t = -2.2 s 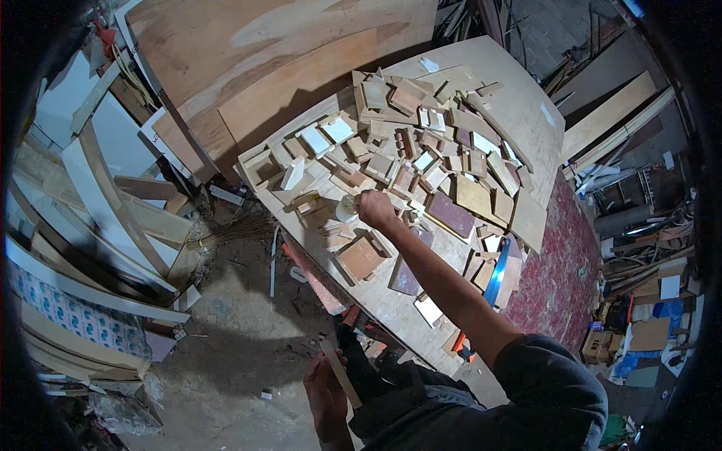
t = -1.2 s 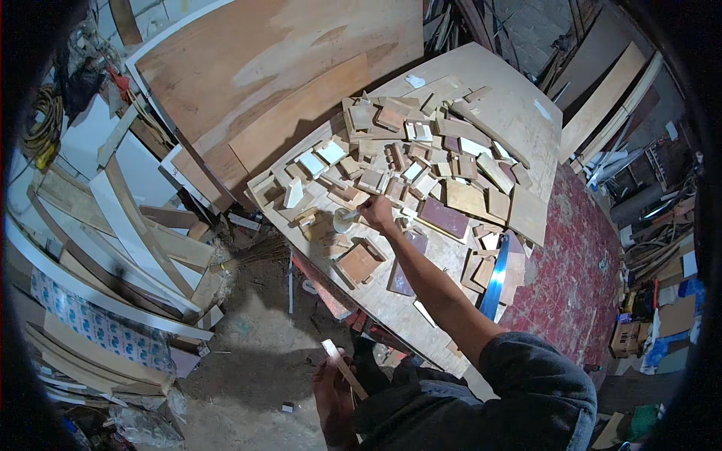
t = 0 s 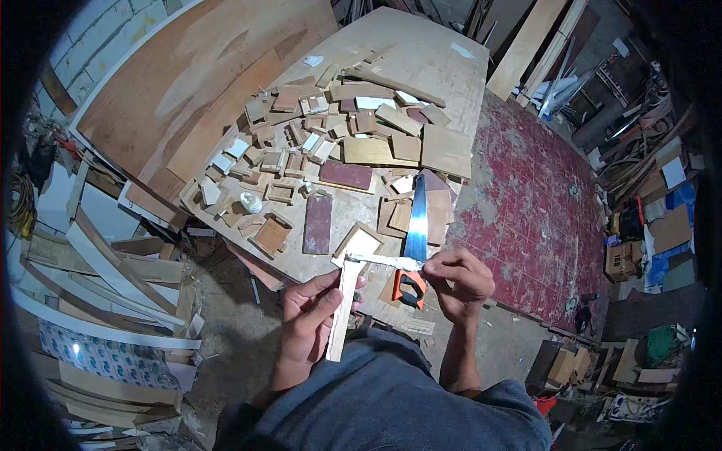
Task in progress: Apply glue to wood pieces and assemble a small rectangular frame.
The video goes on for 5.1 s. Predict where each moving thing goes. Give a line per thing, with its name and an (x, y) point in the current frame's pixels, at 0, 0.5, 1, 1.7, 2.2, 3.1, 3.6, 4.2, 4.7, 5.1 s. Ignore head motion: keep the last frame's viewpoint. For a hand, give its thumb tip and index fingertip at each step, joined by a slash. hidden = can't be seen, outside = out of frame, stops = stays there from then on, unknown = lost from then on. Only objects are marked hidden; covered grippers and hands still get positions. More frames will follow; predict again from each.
narrow pale wood piece: (343, 308) (371, 302) (385, 297) (392, 297) (394, 295) (402, 292) (402, 288) stops
glue-coated applicator stick: (386, 260) (415, 255) (433, 264) (428, 254) (426, 272) (441, 249) (439, 254) (435, 248) (428, 246) (440, 248)
left hand: (336, 288)/(346, 268) (366, 291)/(374, 269) (381, 282)/(392, 264) (383, 287)/(393, 271) (387, 286)/(395, 270) (396, 301)/(401, 282) (398, 296)/(401, 275) stops
right hand: (425, 272)/(427, 267) (451, 269)/(456, 265) (463, 277)/(472, 271) (459, 269)/(467, 261) (456, 276)/(464, 270) (470, 262)/(478, 255) (469, 257)/(477, 250) (469, 248)/(470, 243) (460, 245)/(462, 244) (476, 243)/(472, 242)

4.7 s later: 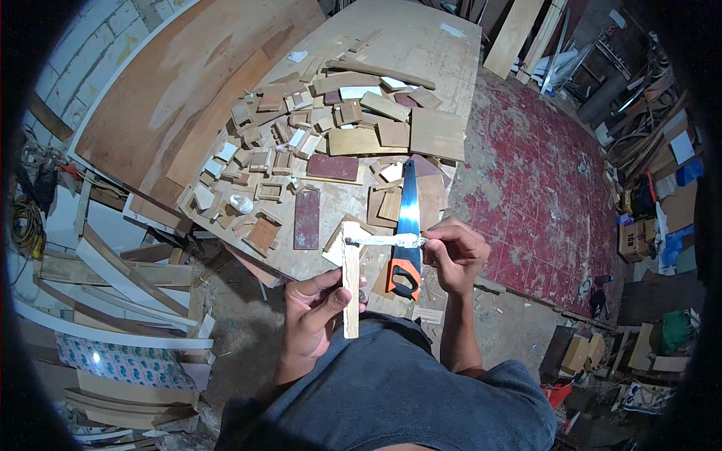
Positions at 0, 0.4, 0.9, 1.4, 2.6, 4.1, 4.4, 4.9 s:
narrow pale wood piece: (351, 281) (353, 282) (351, 290) (341, 292) (354, 331) (399, 330) (345, 316) (227, 297)
glue-coated applicator stick: (388, 240) (401, 242) (386, 235) (385, 257) (394, 284) (429, 286) (379, 290) (249, 188)
left hand: (347, 291)/(352, 269) (349, 292)/(352, 271) (346, 299)/(349, 276) (333, 299)/(341, 278) (346, 338)/(352, 320) (393, 339)/(398, 319) (336, 322)/(342, 307) (221, 301)/(227, 294)
right hand: (425, 238)/(427, 236) (443, 234)/(438, 234) (426, 240)/(426, 237) (422, 255)/(425, 252) (434, 281)/(439, 278) (462, 286)/(469, 280) (416, 283)/(419, 279) (264, 192)/(267, 188)

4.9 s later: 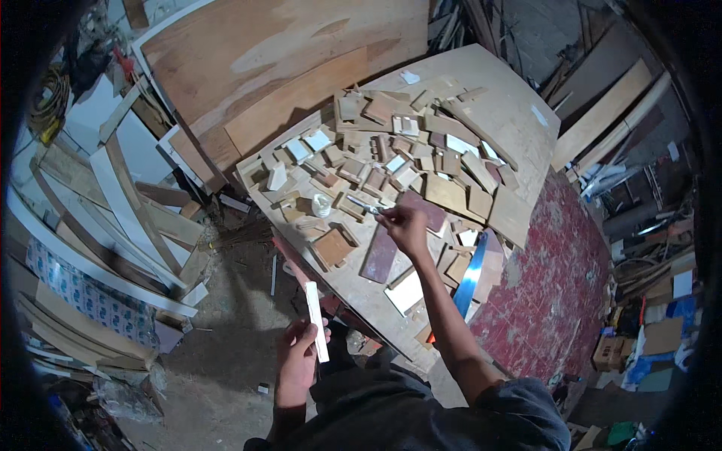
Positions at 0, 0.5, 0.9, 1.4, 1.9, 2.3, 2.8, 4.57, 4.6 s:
narrow pale wood piece: (317, 321) (265, 308) (264, 302) (274, 274) (294, 266) (342, 268) (383, 317) (437, 346) (438, 347)
glue-coated applicator stick: (364, 205) (324, 203) (327, 205) (334, 202) (353, 200) (380, 224) (424, 300) (471, 347) (473, 349)
left hand: (311, 325)/(314, 316) (262, 313)/(266, 309) (259, 306)/(263, 300) (268, 275)/(276, 276) (289, 269)/(289, 266) (334, 265)/(336, 261) (370, 324)/(376, 311) (429, 352)/(432, 341) (429, 352)/(432, 341)
right hand: (381, 218)/(384, 215) (327, 202)/(331, 202) (327, 204)/(332, 203) (335, 194)/(342, 195) (377, 197)/(374, 202) (417, 226)/(417, 221) (458, 314)/(466, 311) (496, 359)/(503, 361) (497, 360)/(504, 362)

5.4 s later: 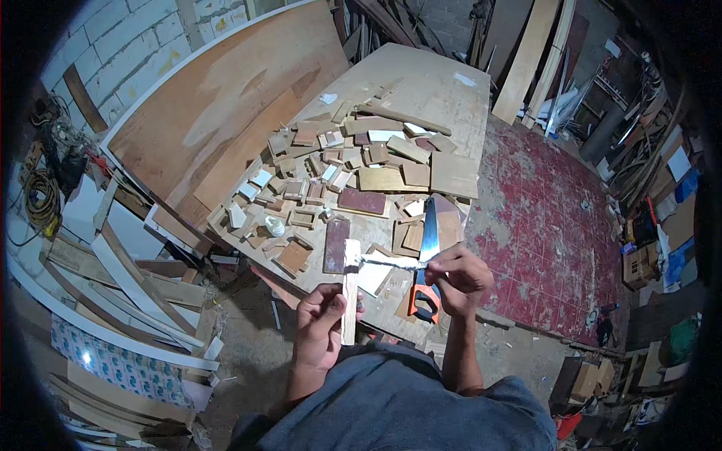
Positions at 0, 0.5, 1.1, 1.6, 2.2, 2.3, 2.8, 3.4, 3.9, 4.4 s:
narrow pale wood piece: (350, 292) (370, 306) (358, 328) (300, 312) (267, 296) (268, 290) (314, 294) (423, 275) (382, 263) (311, 253)
glue-coated applicator stick: (394, 263) (409, 278) (389, 285) (331, 282) (300, 290) (305, 292) (351, 265) (445, 259) (407, 247) (338, 238)
left hand: (337, 295)/(345, 291) (360, 310)/(364, 306) (347, 337)/(352, 330) (289, 316)/(296, 310) (257, 301)/(265, 294) (258, 297)/(266, 290) (306, 308)/(312, 291) (421, 294)/(417, 277) (380, 281)/(376, 268) (306, 270)/(311, 264)
right hand: (429, 271)/(431, 266) (442, 282)/(448, 276) (426, 284)/(430, 281) (367, 292)/(368, 290) (332, 286)/(332, 285) (336, 287)/(336, 287) (382, 275)/(386, 273) (464, 274)/(471, 264) (436, 262)/(439, 258) (359, 255)/(364, 250)

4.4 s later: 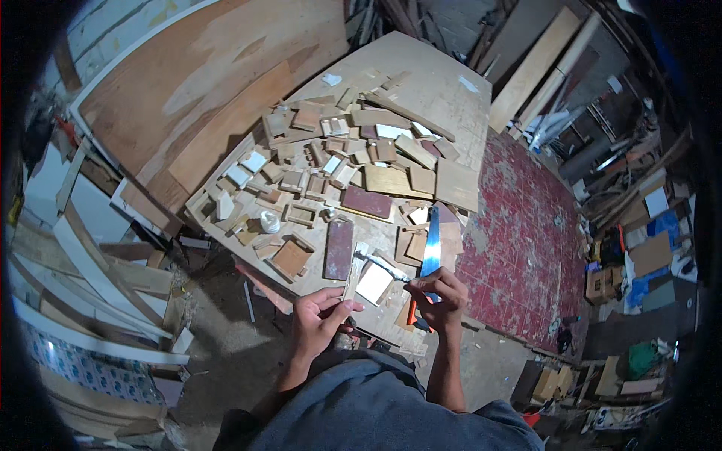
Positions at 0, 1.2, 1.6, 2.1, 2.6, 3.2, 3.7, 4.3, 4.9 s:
narrow pale wood piece: (353, 282) (311, 270) (246, 293) (234, 326) (230, 331) (240, 331) (346, 276) (487, 276) (500, 263)
glue-coated applicator stick: (385, 266) (347, 247) (297, 251) (275, 216) (277, 216) (286, 211) (397, 243) (497, 285) (513, 271)
left hand: (351, 303)/(350, 293) (309, 294)/(311, 283) (253, 310)/(256, 304) (240, 342)/(242, 339) (238, 349)/(239, 345) (244, 349)/(246, 342) (345, 307)/(342, 297) (486, 305)/(472, 288) (497, 295)/(486, 279)
right hand: (408, 287)/(417, 284) (373, 265)/(381, 260) (323, 259)/(324, 257) (279, 216)/(281, 214) (278, 213)/(284, 212) (302, 205)/(305, 215) (433, 243)/(426, 249) (513, 302)/(522, 296) (524, 292)/(533, 288)

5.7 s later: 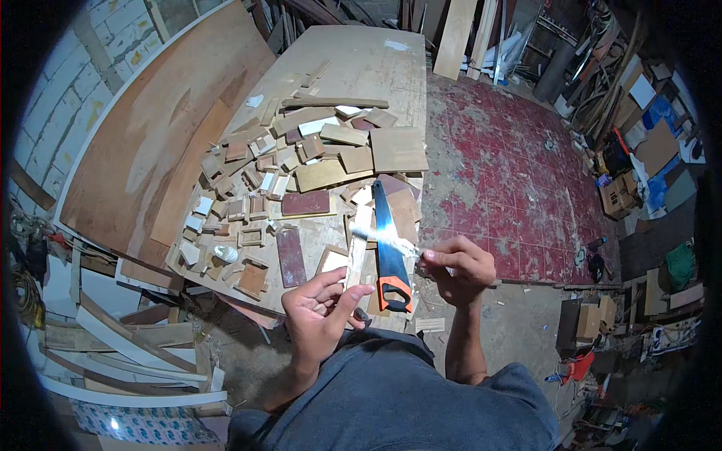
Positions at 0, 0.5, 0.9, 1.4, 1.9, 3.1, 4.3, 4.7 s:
narrow pale wood piece: (358, 248) (356, 257) (356, 259) (356, 257) (350, 251) (348, 246) (349, 248) (341, 250)
glue-coated applicator stick: (388, 241) (389, 232) (395, 248) (384, 258) (382, 259) (372, 261) (380, 265) (376, 275)
left hand: (358, 289)/(349, 270) (358, 296)/(350, 278) (357, 296)/(347, 277) (357, 294)/(348, 276) (353, 290)/(344, 272) (346, 291)/(345, 280) (336, 292)/(336, 277) (331, 291)/(332, 279)
right hand: (424, 259)/(426, 251) (428, 252)/(432, 243) (431, 256)/(437, 250) (428, 259)/(429, 254) (423, 258)/(427, 253) (410, 262)/(413, 254) (418, 273)/(424, 265) (412, 276)/(416, 268)

